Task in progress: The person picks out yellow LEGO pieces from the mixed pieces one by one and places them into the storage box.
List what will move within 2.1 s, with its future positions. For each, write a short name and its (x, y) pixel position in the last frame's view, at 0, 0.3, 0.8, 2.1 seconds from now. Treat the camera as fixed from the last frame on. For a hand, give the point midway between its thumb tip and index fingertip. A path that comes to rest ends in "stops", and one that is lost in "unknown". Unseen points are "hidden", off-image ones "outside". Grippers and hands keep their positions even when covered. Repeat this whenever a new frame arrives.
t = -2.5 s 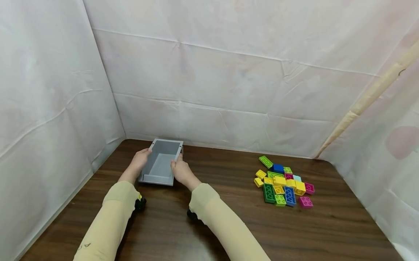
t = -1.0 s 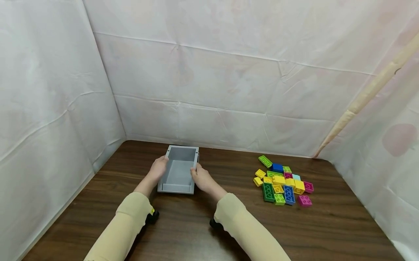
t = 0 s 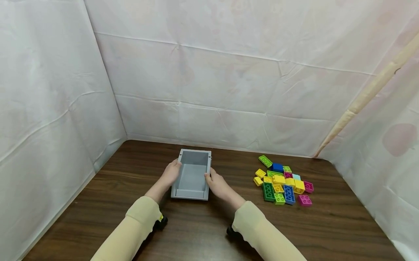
gray plastic storage box: (193, 174) (197, 176) (204, 179) (224, 183)
left hand: (177, 161) (181, 161) (189, 163) (207, 166)
right hand: (205, 170) (210, 172) (219, 175) (238, 180)

